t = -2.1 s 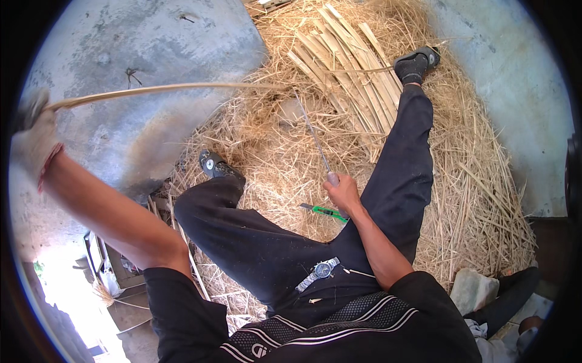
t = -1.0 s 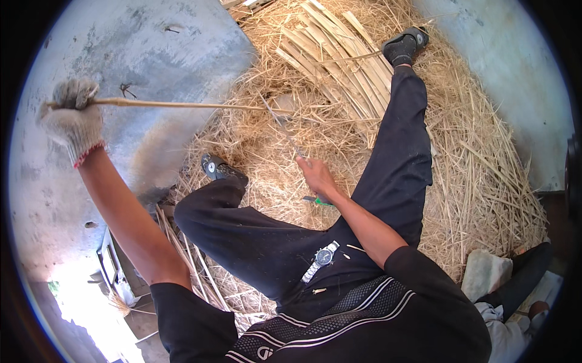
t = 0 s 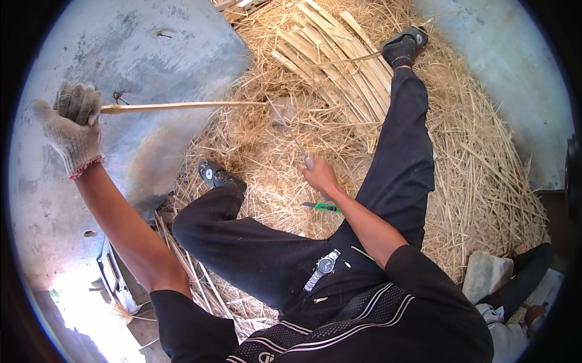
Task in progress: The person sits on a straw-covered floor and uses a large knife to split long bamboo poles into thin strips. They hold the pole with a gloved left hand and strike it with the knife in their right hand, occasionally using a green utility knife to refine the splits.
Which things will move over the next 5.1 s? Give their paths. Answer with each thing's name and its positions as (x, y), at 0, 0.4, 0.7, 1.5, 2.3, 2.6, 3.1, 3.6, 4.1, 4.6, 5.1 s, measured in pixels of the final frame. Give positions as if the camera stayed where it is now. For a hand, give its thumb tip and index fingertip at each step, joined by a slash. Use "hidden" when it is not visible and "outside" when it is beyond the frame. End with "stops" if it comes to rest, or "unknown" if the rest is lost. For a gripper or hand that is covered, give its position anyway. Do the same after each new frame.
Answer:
long thin bamboo strip: (180, 105) (169, 112) (173, 112) (167, 110) (165, 115) (169, 106) (169, 94) (167, 87) (165, 102) (172, 92) (169, 106)
large knife: (295, 141) (288, 143) (300, 143) (289, 138) (298, 133) (307, 131) (308, 138) (289, 128) (287, 144) (299, 142) (301, 155)
left hand: (39, 97)/(75, 76) (39, 106)/(66, 106) (62, 106)/(70, 109) (69, 111)/(72, 107) (65, 103)/(73, 100) (66, 95)/(78, 93) (63, 76)/(78, 76) (68, 49)/(85, 48) (88, 83)/(68, 89) (95, 83)/(84, 85) (69, 88)/(72, 93)
right hand: (302, 167)/(312, 173) (302, 171)/(305, 170) (305, 170)/(312, 170) (295, 159)/(299, 157) (311, 155)/(314, 154) (308, 152)/(309, 154) (315, 158)/(319, 158) (297, 159)/(303, 160) (297, 167)/(298, 163) (305, 159)/(310, 162) (306, 182)/(309, 178)

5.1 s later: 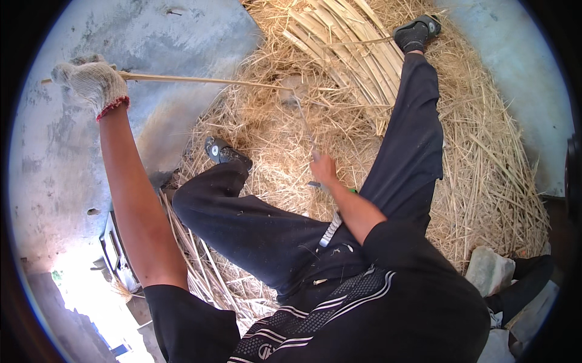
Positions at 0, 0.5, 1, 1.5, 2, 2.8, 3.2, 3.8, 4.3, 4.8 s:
long thin bamboo strip: (177, 79) (177, 84) (172, 109) (160, 132) (287, 179) (299, 182) (296, 184) (293, 181) (253, 193) (161, 162)
large knife: (309, 134) (305, 151) (303, 145) (321, 134) (313, 138) (315, 137) (314, 137) (313, 133) (301, 120) (320, 114)
silver metal wristwatch: (331, 230) (331, 230) (331, 230) (331, 230) (331, 230) (336, 239) (315, 257) (299, 278) stops
left hand: (78, 62)/(81, 67) (74, 82)/(87, 79) (78, 113)/(87, 119) (61, 213)/(81, 197) (285, 233)/(280, 218) (329, 247)/(319, 240) (290, 285)/(287, 278) (271, 286)/(228, 261) (193, 314)/(213, 245) (42, 241)/(79, 181)
right hand: (312, 162)/(316, 157) (313, 175)/(317, 174) (311, 171)/(317, 167) (309, 156)/(311, 166) (305, 146)/(292, 161) (299, 143)/(296, 153) (295, 148)/(297, 156) (294, 142)/(298, 151) (284, 130)/(282, 146) (311, 136)/(318, 142)

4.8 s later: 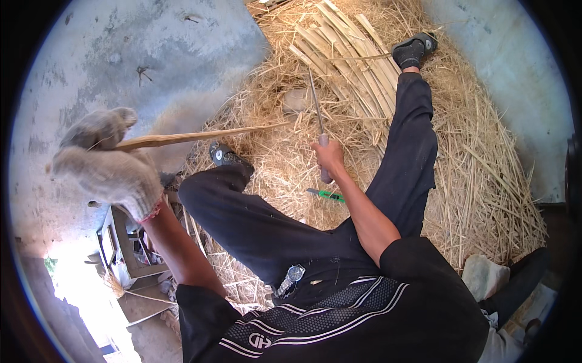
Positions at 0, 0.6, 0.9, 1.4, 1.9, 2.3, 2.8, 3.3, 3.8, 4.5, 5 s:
long thin bamboo strip: (182, 138) (193, 92) (193, 87) (186, 92) (182, 86) (178, 83) (174, 95) (174, 97) (172, 95) (171, 93) (171, 88)
large knife: (320, 123) (308, 123) (308, 141) (298, 144) (307, 144) (301, 121) (289, 127) (304, 128) (306, 133) (299, 124) (299, 124)
left hand: (57, 184)/(102, 146) (69, 102)/(118, 87) (96, 51)/(117, 64) (95, 64)/(111, 84) (95, 54)/(105, 70) (110, 50)/(107, 66) (101, 74)/(100, 91) (104, 85)/(104, 102) (106, 73)/(105, 91) (103, 71)/(103, 89) (107, 62)/(106, 80)
right hand: (310, 143)/(317, 150) (304, 148)/(313, 157) (302, 152)/(313, 162) (299, 154)/(306, 168) (312, 165)/(318, 173) (301, 133)/(306, 148) (298, 137)/(305, 148) (311, 145)/(320, 154) (312, 141)/(322, 152) (307, 141)/(316, 148) (309, 139)/(315, 155)

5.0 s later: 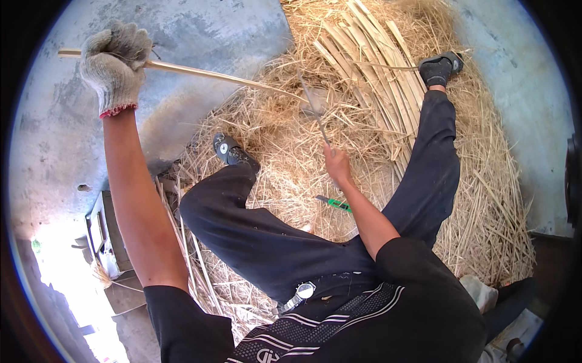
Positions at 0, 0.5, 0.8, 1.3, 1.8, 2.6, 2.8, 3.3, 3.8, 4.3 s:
long thin bamboo strip: (189, 71) (198, 82) (197, 79) (201, 82) (170, 101) (190, 19) (165, 41) (142, 37) (167, 68) (198, 94)
large knife: (321, 129) (305, 133) (329, 146) (329, 143) (336, 147) stops
left hand: (113, 29)/(108, 52) (69, 66)/(108, 70) (90, 22)/(113, 60) (77, 57)/(107, 82) unknown
right hand: (326, 145)/(330, 161) (310, 151)/(316, 166) (329, 154)/(334, 170) (328, 154)/(332, 165) (352, 131)/(354, 133) (321, 190)/(316, 193) (317, 194)/(312, 200) (311, 200)/(306, 202) (308, 208)/(295, 201) (309, 218)/(298, 204)

